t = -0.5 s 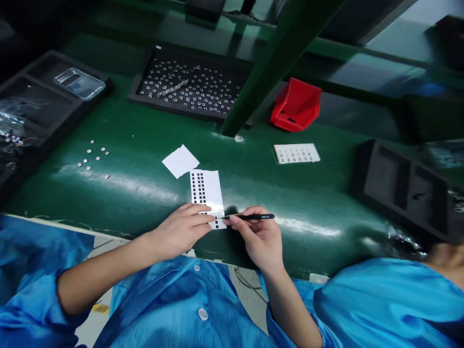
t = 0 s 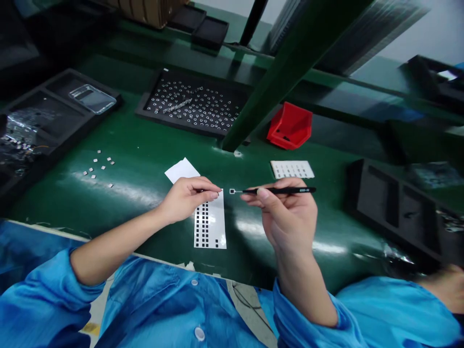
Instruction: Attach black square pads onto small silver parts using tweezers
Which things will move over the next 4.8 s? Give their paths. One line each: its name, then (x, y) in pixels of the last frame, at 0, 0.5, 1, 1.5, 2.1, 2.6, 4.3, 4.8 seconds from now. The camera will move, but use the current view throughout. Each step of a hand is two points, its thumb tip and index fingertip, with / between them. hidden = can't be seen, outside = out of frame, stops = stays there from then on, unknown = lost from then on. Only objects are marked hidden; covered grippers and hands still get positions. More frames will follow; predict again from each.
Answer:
black tweezers: (279, 190) (249, 183) (240, 185) (239, 188) (239, 188) (239, 188) (257, 183) (259, 180)
small silver part: (220, 189) (212, 185) (209, 187) (210, 186) (209, 184) (209, 184) hidden hidden
black square pad with white border: (232, 191) (214, 181) (208, 184) (207, 184) (207, 183) (207, 183) hidden hidden
left hand: (220, 196)/(221, 195) (214, 184)/(211, 183) (208, 184)/(211, 181) stops
right hand: (256, 189)/(274, 188) (233, 181)/(248, 181) (227, 182)/(240, 181) (226, 184)/(241, 186) (225, 183)/(240, 186) (225, 183)/(240, 187) (248, 176)/(250, 182) (254, 170)/(249, 180)

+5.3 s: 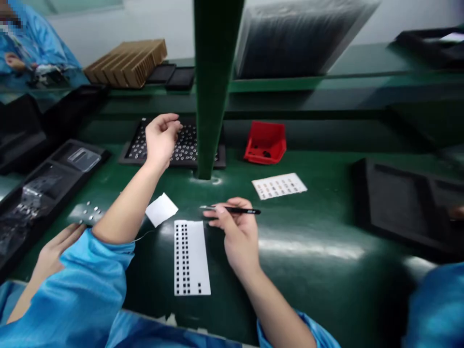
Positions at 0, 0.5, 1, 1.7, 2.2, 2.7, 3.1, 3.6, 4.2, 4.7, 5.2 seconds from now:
black tweezers: (233, 210) (225, 268) (224, 291) (233, 275) (198, 232) (204, 231) (218, 218) (216, 217) (213, 217) stops
small silver part: hidden hidden hidden hidden (101, 235) (108, 238) (178, 218) (179, 220) (186, 225) stops
black square pad with white border: (199, 285) (199, 285) (199, 296) (203, 280) (176, 240) (176, 235) (188, 220) (190, 221) (189, 225) stops
right hand: (217, 204)/(227, 203) (205, 267)/(220, 262) (203, 288)/(222, 284) (213, 278)/(234, 266) (177, 236)/(201, 226) (183, 235)/(203, 228) (201, 218)/(224, 213) (203, 218)/(220, 213) (201, 220)/(215, 213) (202, 221)/(216, 214) (198, 220)/(213, 215)

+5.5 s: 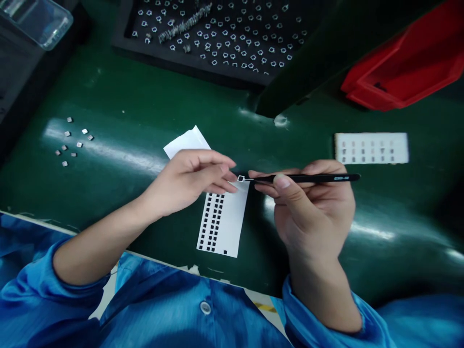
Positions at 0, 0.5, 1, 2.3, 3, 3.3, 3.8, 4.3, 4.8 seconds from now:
black tweezers: (304, 178) (321, 174) (363, 182) (357, 189) (343, 190) (306, 194) (338, 191) (340, 189) (335, 190)
small silver part: (231, 170) hidden hidden (251, 183) (246, 180) (235, 189) (248, 181) (251, 181) (249, 178)
black square pad with white border: (241, 179) (253, 174) (274, 173) (265, 180) (259, 184) (238, 193) (257, 180) (256, 180) (253, 182)
left hand: (231, 162)/(237, 164) (217, 160)/(214, 167) (222, 164)/(227, 173) (254, 180)/(247, 166) (258, 180)/(249, 167) (261, 190)/(254, 174) (258, 183)/(248, 173) (254, 180)/(253, 176) (250, 176)/(250, 162)
right hand: (276, 175)/(306, 171) (295, 170)/(318, 167) (334, 175)/(356, 170) (322, 185)/(358, 177) (313, 188)/(339, 180) (290, 197)/(306, 181) (311, 189)/(337, 179) (300, 181)/(340, 178) (293, 184)/(335, 181)

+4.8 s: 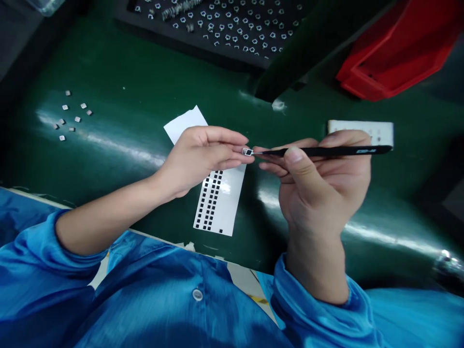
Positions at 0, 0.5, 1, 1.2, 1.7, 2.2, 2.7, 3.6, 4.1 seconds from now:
black tweezers: (324, 151) (311, 148) (301, 147) (300, 147) (301, 147) (300, 147) (301, 149) (282, 141) (284, 134)
small silver part: (245, 151) (246, 153) (243, 153) (243, 154) (242, 153) (242, 153) (237, 155) outside outside
black square pad with white border: (249, 152) (247, 152) (244, 153) (243, 154) (243, 153) (242, 153) (237, 155) outside outside
left hand: (246, 148)/(246, 136) (246, 156)/(249, 145) (241, 155)/(247, 147) (241, 153)/(247, 146) (238, 154)/(246, 146) (240, 153)/(243, 146) (241, 153)/(237, 151) outside outside
right hand: (286, 146)/(325, 145) (284, 145)/(312, 142) (279, 145)/(301, 141) (277, 147)/(300, 140) (275, 147)/(301, 142) (274, 146)/(303, 141) (278, 145)/(303, 139) (266, 133)/(274, 136) (274, 125)/(268, 135)

